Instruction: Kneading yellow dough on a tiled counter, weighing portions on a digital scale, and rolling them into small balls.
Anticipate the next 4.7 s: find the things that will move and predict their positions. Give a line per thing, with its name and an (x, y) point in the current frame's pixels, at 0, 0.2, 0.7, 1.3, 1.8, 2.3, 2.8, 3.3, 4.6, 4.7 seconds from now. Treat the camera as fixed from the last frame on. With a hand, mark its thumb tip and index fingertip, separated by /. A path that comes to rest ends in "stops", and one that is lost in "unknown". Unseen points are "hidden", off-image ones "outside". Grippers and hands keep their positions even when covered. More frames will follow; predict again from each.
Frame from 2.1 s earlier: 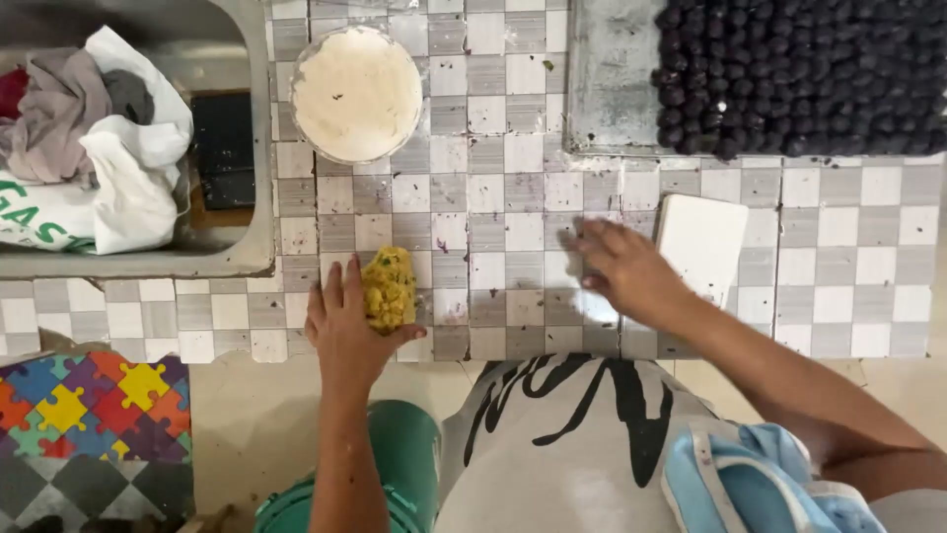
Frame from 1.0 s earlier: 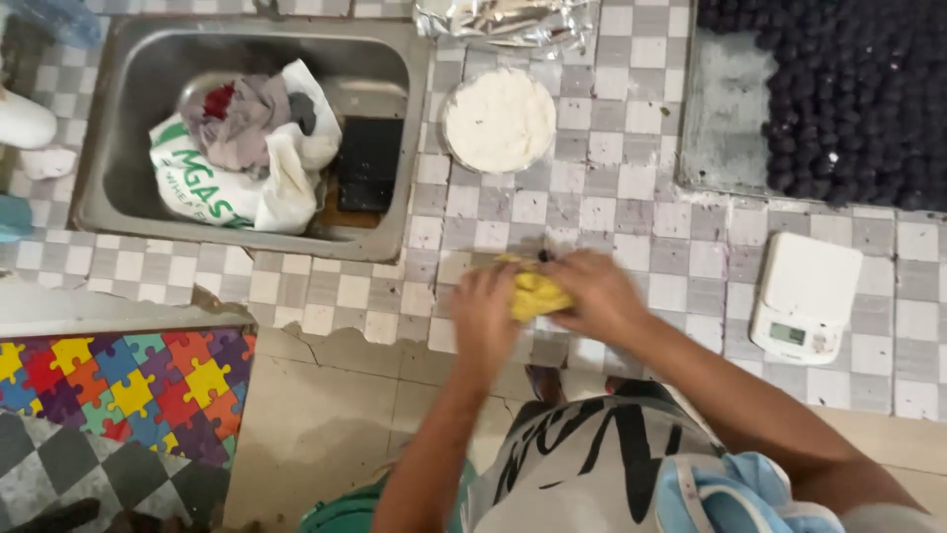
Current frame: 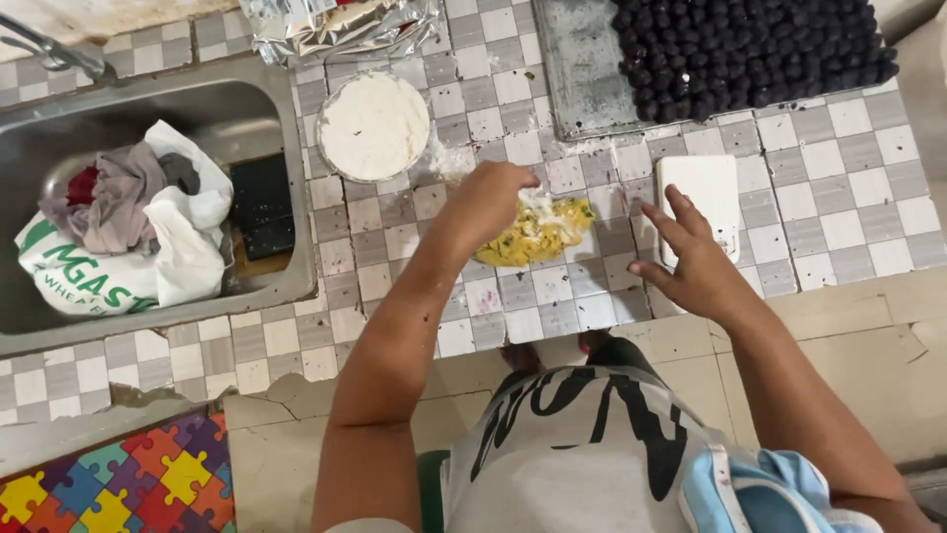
large yellow dough piece: (536, 232) (543, 227) (521, 194) (516, 200) (514, 206) (514, 208) (494, 135) (498, 158) (482, 172) (486, 170)
left hand: (518, 199)/(538, 189) (510, 264)/(522, 190) (500, 232)/(504, 184) (410, 147)/(408, 109) (468, 152)/(481, 121) (380, 143)/(395, 120) (413, 168)/(412, 126) (349, 165)/(353, 170) (469, 184)/(449, 163) (469, 201)/(453, 169)
right hand: (633, 269)/(639, 207) (580, 269)/(582, 193) (549, 245)/(523, 190) (466, 228)/(469, 167) (569, 175)/(599, 105) (500, 266)/(487, 188) (452, 161)/(455, 122) (459, 189)/(445, 136) (474, 178)/(494, 159) (498, 200)/(513, 170)

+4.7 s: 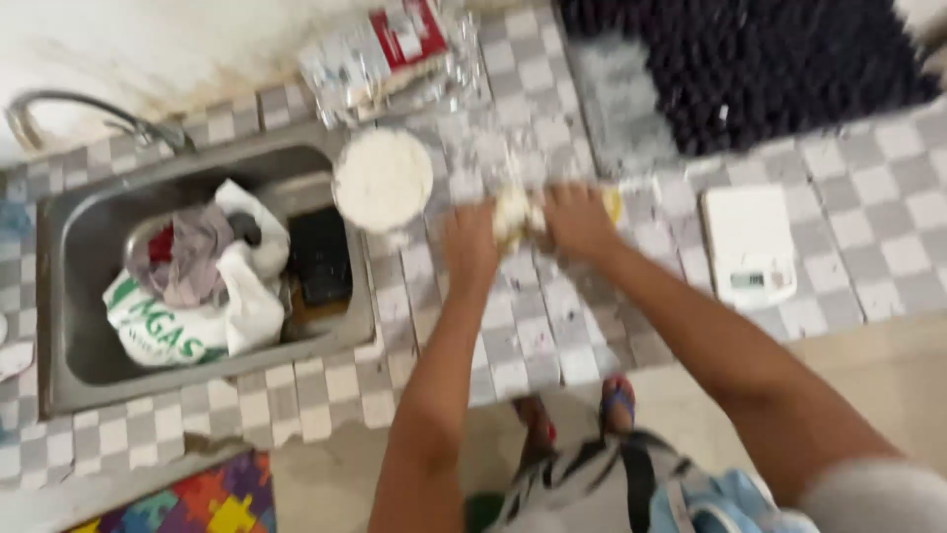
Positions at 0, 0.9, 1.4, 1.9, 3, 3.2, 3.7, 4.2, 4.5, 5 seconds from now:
large yellow dough piece: (530, 212) (508, 224) (499, 179) (545, 203) (554, 258) (567, 261) (571, 265) (593, 282) (572, 247) (570, 282)
small yellow dough lump: hidden hidden hidden (501, 255) (475, 192) (476, 186) (484, 118) (486, 208) (481, 275) (459, 289)
left hand: (516, 242)/(499, 213) (503, 247)/(486, 209) (494, 238)/(477, 218) (524, 299)/(497, 266) (495, 203)/(459, 171) (525, 225)/(487, 173) (527, 115)/(515, 99) (512, 229)/(503, 200) (519, 298)/(500, 273) (570, 338)/(552, 251)
right hand: (543, 239)/(556, 211) (499, 255)/(494, 208) (499, 117)/(512, 125) (564, 242)/(565, 238) (553, 259)/(558, 251) (527, 298)/(530, 257) (529, 289)/(545, 252) (555, 315)/(566, 265) (525, 266)/(532, 212) (565, 311)/(559, 271)

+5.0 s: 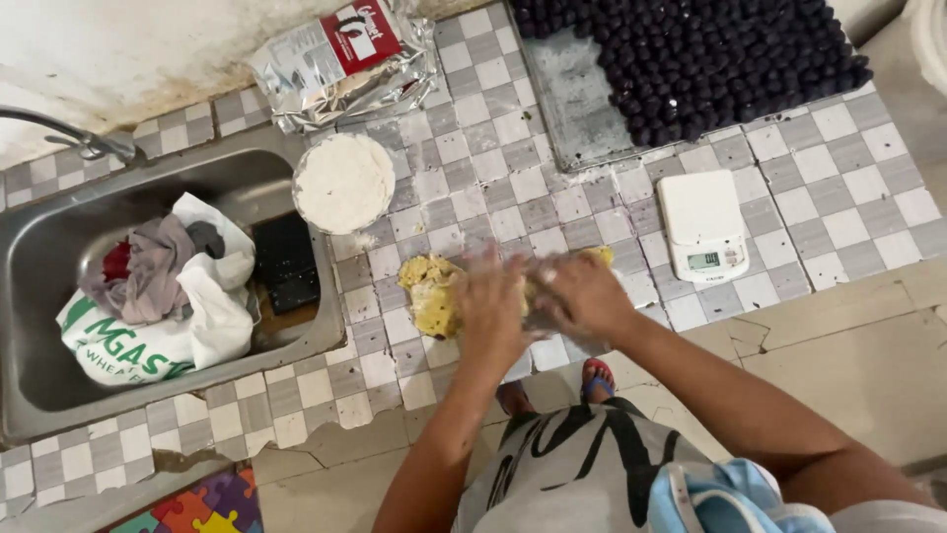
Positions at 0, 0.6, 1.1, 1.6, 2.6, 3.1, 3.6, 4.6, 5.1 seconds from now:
large yellow dough piece: (542, 281) (541, 224) (542, 280) (508, 275) (520, 298) (535, 201) (573, 208) (518, 253) (538, 271)
small yellow dough lump: (432, 293) (432, 293) (437, 262) (472, 198) (461, 187) (439, 157) (445, 165) stops
left hand: (544, 336)/(522, 253) (539, 224)/(522, 215) (471, 280)/(450, 244) (407, 264)/(389, 247) (482, 209)/(465, 174) (509, 169)/(475, 127) (566, 194)/(558, 166) (497, 226)/(488, 209) (525, 231)/(481, 198)
right hand: (539, 311)/(530, 271) (540, 225)/(547, 203) (609, 284)/(612, 276) (479, 304)/(478, 277) (495, 332)/(491, 297) (518, 221)/(532, 195) (562, 212)/(565, 159) (504, 223)/(495, 199) (528, 229)/(527, 186)

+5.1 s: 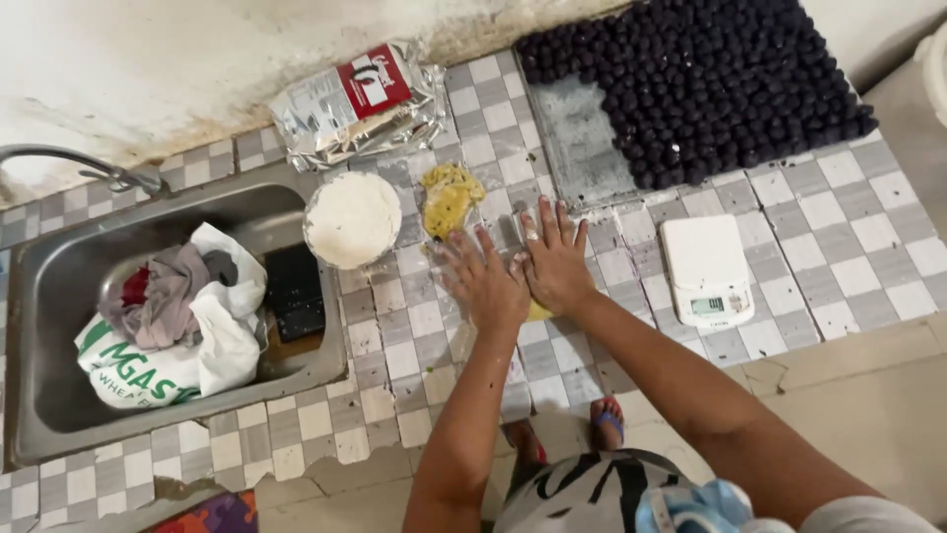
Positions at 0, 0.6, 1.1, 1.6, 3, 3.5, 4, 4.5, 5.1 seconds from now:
large yellow dough piece: (533, 301) (536, 271) (545, 321) (543, 294) (570, 300) (567, 301) (564, 304) (574, 300) (574, 300)
left hand: (520, 261)/(476, 228) (522, 248)/(499, 221) (538, 322)/(522, 291) (542, 270)/(507, 224) (589, 301)/(548, 276) (586, 301)/(547, 277) (584, 304)/(543, 279) (570, 277)/(531, 235) (584, 76)/(585, 64)
right hand: (523, 259)/(522, 216) (531, 247)/(530, 209) (528, 326)/(521, 287) (528, 239)/(552, 187) (582, 55)/(588, 30) (586, 62)/(584, 38) (547, 87)/(520, 69) (596, 41)/(596, 11) (597, 85)/(595, 81)

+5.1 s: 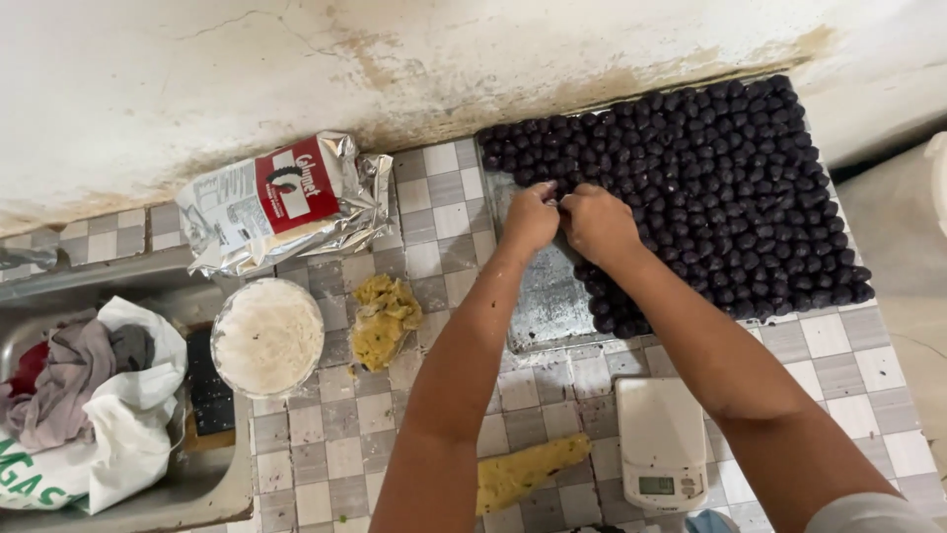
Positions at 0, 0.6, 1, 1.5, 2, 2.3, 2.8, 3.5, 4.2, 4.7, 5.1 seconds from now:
handful of dark purple balls: hidden (490, 138) (487, 141) (549, 238) (553, 248) (543, 263) (557, 254) hidden hidden hidden hidden
handful of dark purple balls: hidden hidden hidden hidden hidden hidden hidden (515, 148) (515, 137) (525, 173) (543, 275)
left hand: (553, 203)/(557, 186) (505, 178)/(490, 135) (505, 180)/(492, 147) (567, 253)/(553, 231) (563, 263)/(562, 242) (555, 276)/(554, 256) (556, 252)/(550, 236) (523, 203)/(501, 169) (534, 149)/(509, 129) (538, 189)/(517, 168) (566, 280)/(546, 272)
right hand: (565, 219)/(565, 212) (567, 217)/(571, 188) (570, 230)/(566, 202) (588, 236)/(579, 195) (555, 226)/(571, 181) (570, 223)/(580, 185) (582, 252)/(574, 235) (543, 267)/(553, 211) (530, 190)/(544, 144) (599, 206)/(623, 157) (569, 272)/(578, 209)

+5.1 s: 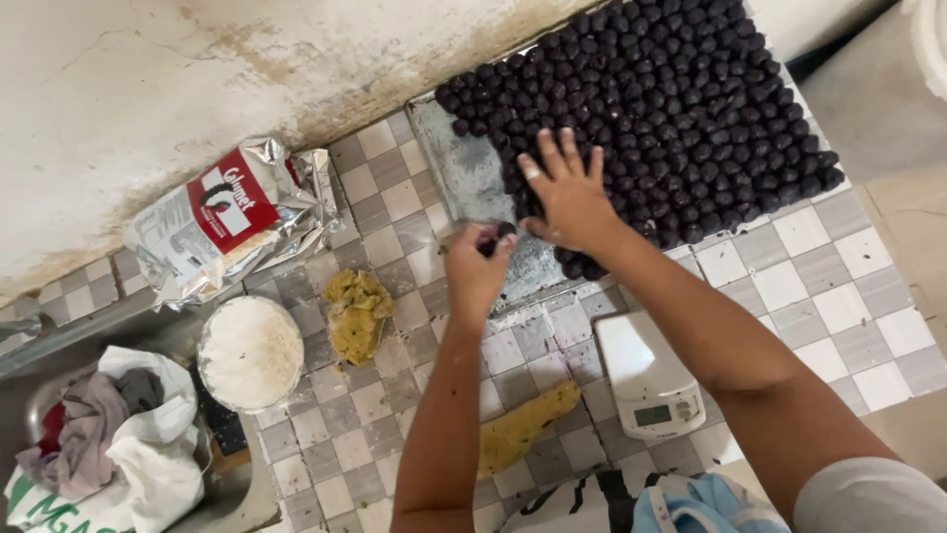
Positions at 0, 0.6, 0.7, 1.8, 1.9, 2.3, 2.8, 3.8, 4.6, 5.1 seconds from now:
handful of dark purple balls: (494, 238) (528, 261) (533, 263) (520, 248) (521, 248) (536, 268) hidden hidden hidden hidden
handful of dark purple balls: hidden hidden hidden hidden hidden (447, 96) (447, 96) (447, 96) (447, 116) (496, 235)
left hand: (521, 237)/(502, 233) (524, 278)/(515, 260) (535, 279)/(526, 259) (535, 258)/(519, 226) (535, 256)/(516, 223) (556, 279)/(525, 257) (463, 148)/(435, 100) (466, 197)/(454, 163) (457, 138)/(442, 89) (512, 250)/(495, 235)
right hand: (527, 228)/(521, 161) (541, 237)/(537, 163) (530, 227)/(533, 157) (551, 254)/(536, 171) (537, 250)/(532, 161) (532, 252)/(528, 169) (544, 284)/(525, 199) (558, 295)/(533, 204) (580, 285)/(560, 193) (591, 286)/(571, 193)

